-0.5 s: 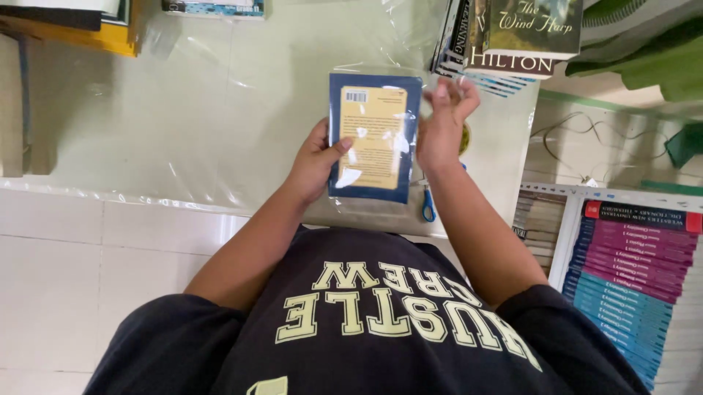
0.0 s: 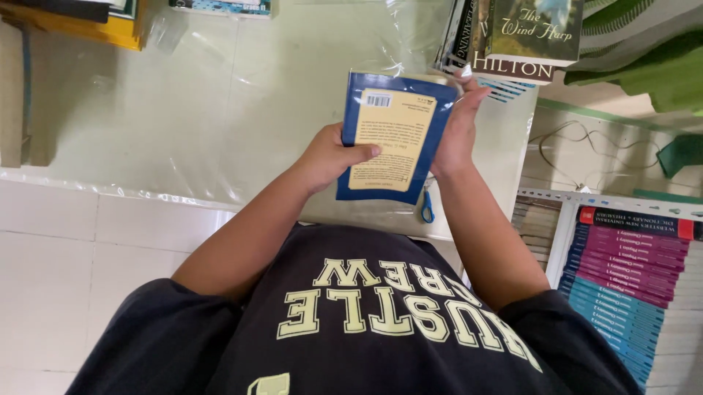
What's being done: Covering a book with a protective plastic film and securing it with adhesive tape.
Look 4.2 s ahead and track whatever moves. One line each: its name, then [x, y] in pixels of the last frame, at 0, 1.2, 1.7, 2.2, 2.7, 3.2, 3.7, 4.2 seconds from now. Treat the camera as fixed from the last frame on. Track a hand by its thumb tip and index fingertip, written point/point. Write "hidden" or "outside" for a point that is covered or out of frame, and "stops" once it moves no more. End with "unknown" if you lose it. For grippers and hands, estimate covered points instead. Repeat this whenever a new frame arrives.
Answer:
blue and yellow book in clear plastic film: [393, 139] [367, 127] [366, 121] [368, 123] [362, 129] [350, 126] stops
left hand: [377, 150]/[381, 139] [356, 127]/[359, 116] [350, 124]/[342, 120] [349, 129]/[324, 97] [363, 135]/[357, 93] [404, 157]/[403, 149] [402, 138]/[401, 134] [391, 151]/[395, 142]
right hand: [489, 92]/[451, 73] [390, 144]/[438, 115] [400, 133]/[438, 112] [399, 138]/[436, 114] [412, 157]/[445, 128] [402, 174]/[428, 133] [408, 166]/[414, 139] [415, 159]/[416, 155]

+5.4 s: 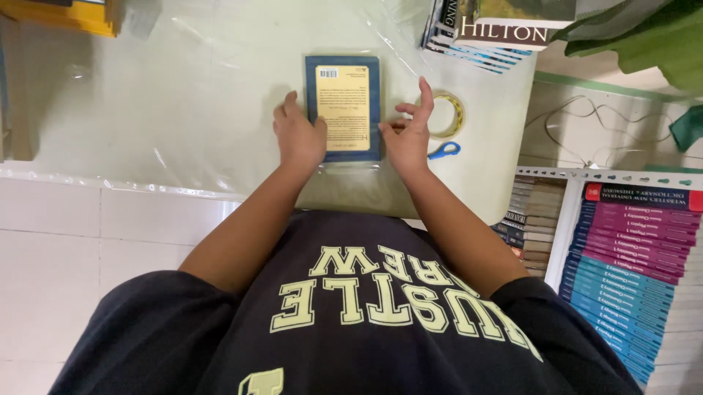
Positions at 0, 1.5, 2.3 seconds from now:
blue and yellow book in clear plastic film: [343, 109] [379, 105] [384, 117]
left hand: [319, 117]/[298, 90] [348, 133]/[336, 94] [359, 157]/[359, 156]
right hand: [384, 128]/[425, 82] [406, 120]/[460, 86] [422, 174]/[456, 151]

